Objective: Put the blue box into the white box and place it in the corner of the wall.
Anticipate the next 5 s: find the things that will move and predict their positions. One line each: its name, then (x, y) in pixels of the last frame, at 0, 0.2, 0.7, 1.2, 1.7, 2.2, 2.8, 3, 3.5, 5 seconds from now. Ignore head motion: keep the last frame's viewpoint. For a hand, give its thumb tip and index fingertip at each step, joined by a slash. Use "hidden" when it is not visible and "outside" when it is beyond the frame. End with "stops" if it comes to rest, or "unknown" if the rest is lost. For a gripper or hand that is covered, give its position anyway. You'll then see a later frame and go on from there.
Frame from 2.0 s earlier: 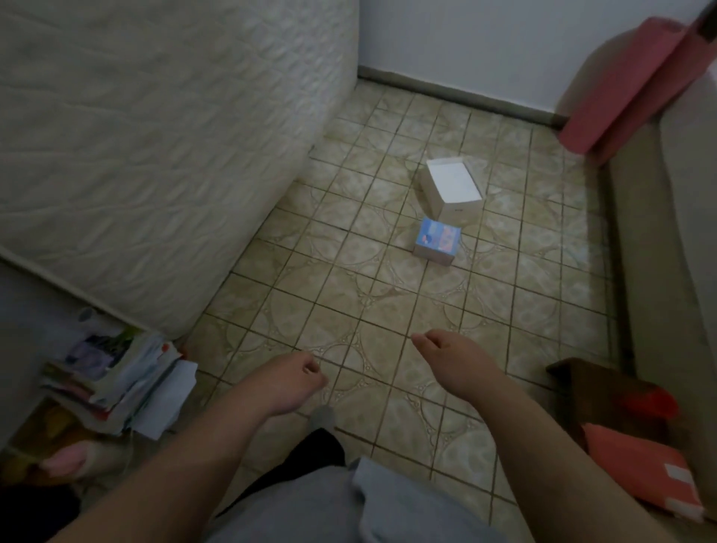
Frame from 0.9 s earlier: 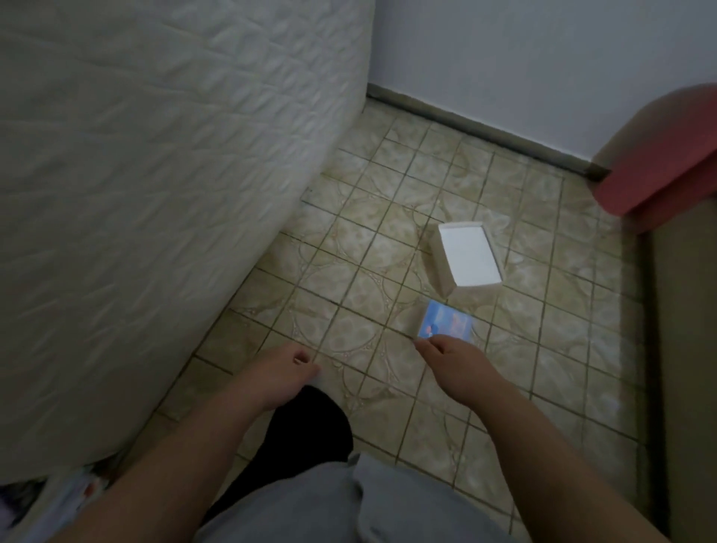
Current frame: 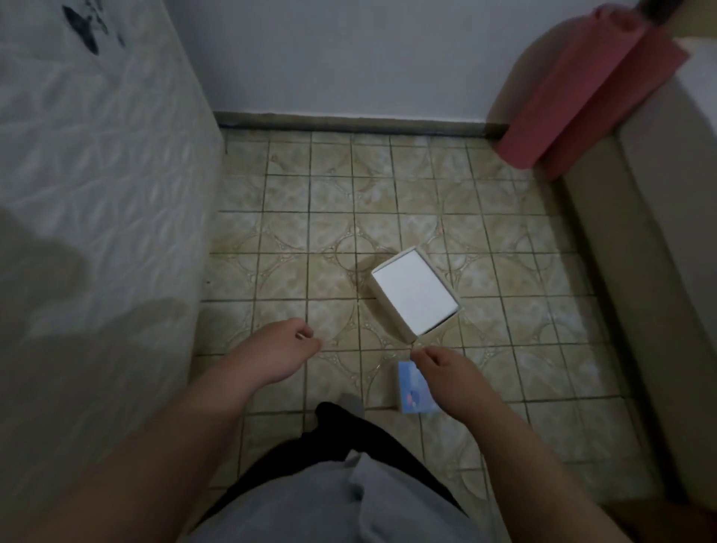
white cardboard box: (413, 293) (413, 293) (413, 293) (413, 293) (413, 293) (412, 293) (404, 279) (391, 253) (331, 175) (283, 145)
left hand: (323, 336)/(314, 331) (317, 292)/(310, 292) (305, 176)/(301, 181) (365, 198)/(362, 200) (388, 245)/(394, 235) (393, 268)/(403, 248) (376, 249)/(388, 237) (358, 226)/(368, 212) (290, 160)/(292, 144) (253, 142)/(248, 142)
right hand: (414, 347)/(411, 371) (406, 280)/(408, 301) (384, 202)/(380, 224) (408, 277)/(393, 287) (430, 306)/(448, 307) (428, 324)/(448, 320) (431, 311)/(443, 307) (423, 283)/(432, 275) (374, 187)/(378, 181) (317, 146)/(326, 141)

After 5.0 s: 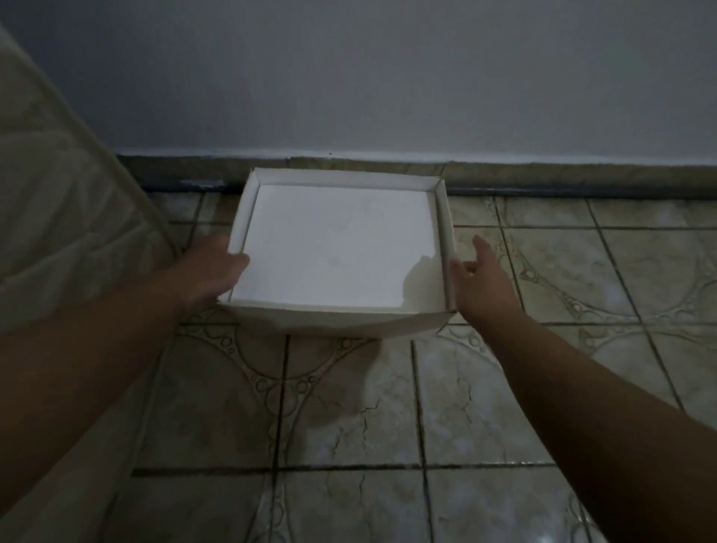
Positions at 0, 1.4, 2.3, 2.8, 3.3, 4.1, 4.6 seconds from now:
white cardboard box: (342, 249) hidden hidden hidden (313, 310) stops
blue printed box: hidden hidden hidden hidden outside (340, 215) (346, 229)

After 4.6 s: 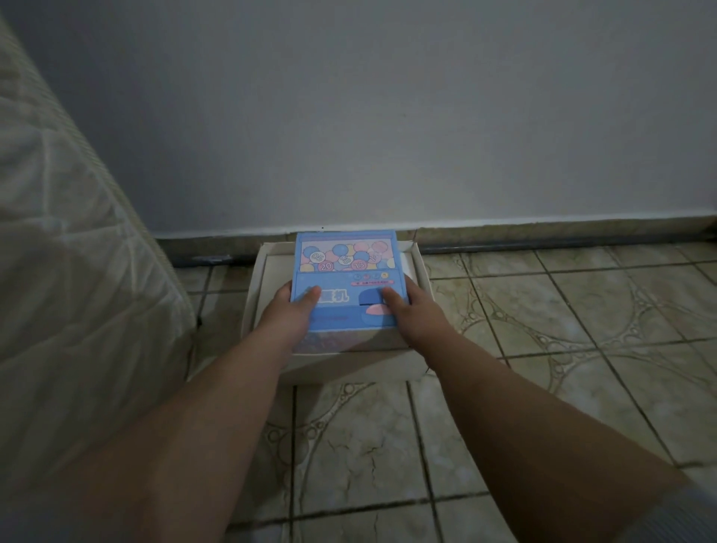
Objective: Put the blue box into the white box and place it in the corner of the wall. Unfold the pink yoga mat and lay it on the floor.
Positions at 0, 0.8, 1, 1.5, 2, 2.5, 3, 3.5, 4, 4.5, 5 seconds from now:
left hand: (314, 281)/(308, 284) (351, 374)/(336, 348) (523, 540)/(461, 432) unknown
right hand: (385, 283)/(386, 276) (514, 387)/(520, 354) unknown

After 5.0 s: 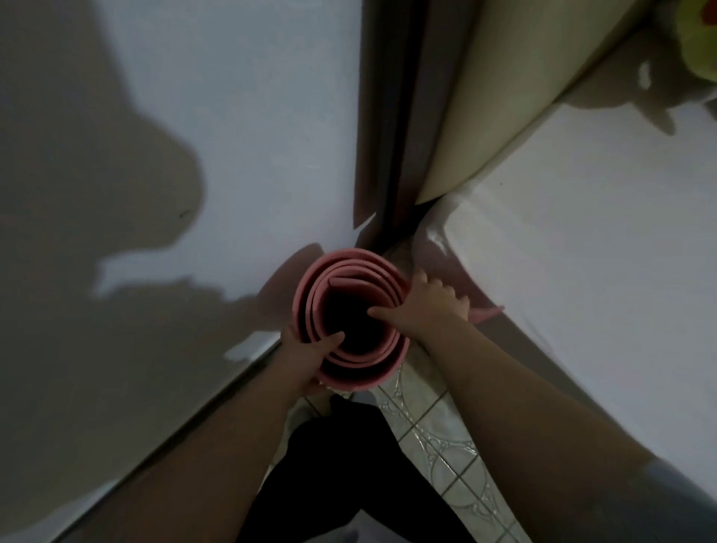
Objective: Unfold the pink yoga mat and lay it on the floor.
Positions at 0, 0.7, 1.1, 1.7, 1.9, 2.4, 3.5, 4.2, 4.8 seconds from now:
pink yoga mat: (353, 319) (374, 345) (414, 433) outside outside outside outside outside outside
left hand: (343, 331)/(306, 325) (328, 436)/(337, 385) outside outside unknown
right hand: (371, 310)/(421, 269) (408, 448)/(412, 417) outside outside unknown

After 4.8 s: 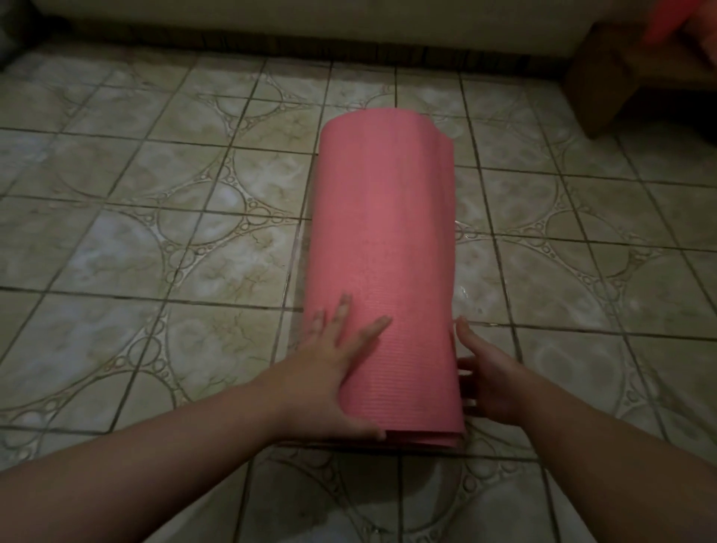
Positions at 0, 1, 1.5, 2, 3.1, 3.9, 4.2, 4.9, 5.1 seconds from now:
pink yoga mat: (384, 269) (334, 279) (333, 279) (351, 281) (372, 296) (335, 300) (356, 299) (352, 303) (348, 304)
left hand: (380, 445)/(390, 320) (224, 358)/(238, 278) (321, 344)/(319, 292) (352, 394)/(322, 317) (346, 371)/(323, 313) (274, 408)/(266, 324) (320, 374)/(288, 314) (274, 385)/(259, 302) (280, 385)/(251, 302)
right hand: (450, 319)/(431, 365) (302, 335)/(298, 313) (374, 354)/(410, 296) (451, 308)/(509, 283) (511, 309)/(546, 302) (436, 339)/(475, 295) (547, 349)/(569, 330) (495, 350)/(501, 329) (489, 348)/(513, 331)

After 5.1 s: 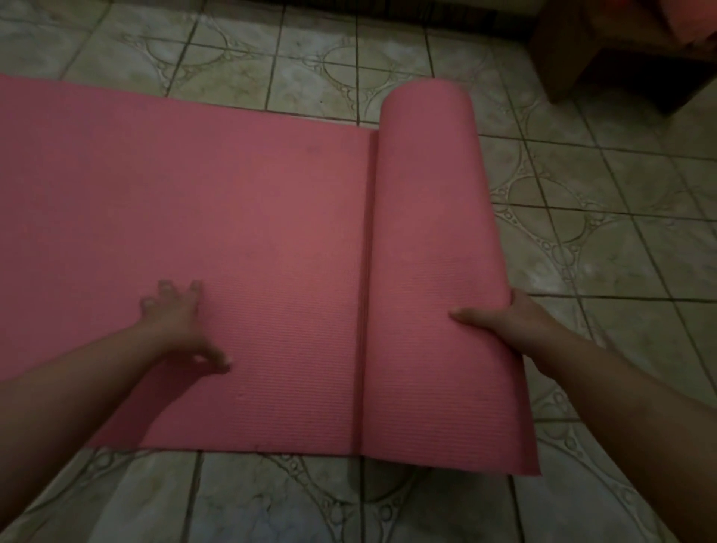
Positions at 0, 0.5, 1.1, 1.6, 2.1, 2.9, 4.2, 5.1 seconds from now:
pink yoga mat: (303, 274) (339, 278) (329, 267) (374, 266) (391, 271) (434, 277) (360, 271) (360, 271)
left hand: (231, 365)/(194, 276) (324, 386)/(308, 294) (285, 381)/(258, 285) (357, 366)/(337, 294) (367, 384)/(353, 297) (367, 384)/(353, 299) (264, 363)/(235, 287) (279, 359)/(250, 285)
right hand: (450, 315)/(474, 297) (471, 300)/(509, 287) (462, 309)/(497, 265) (467, 328)/(550, 277) (524, 327)/(579, 270) (668, 314)/(659, 281) (352, 361)/(381, 295) (382, 349)/(421, 291)

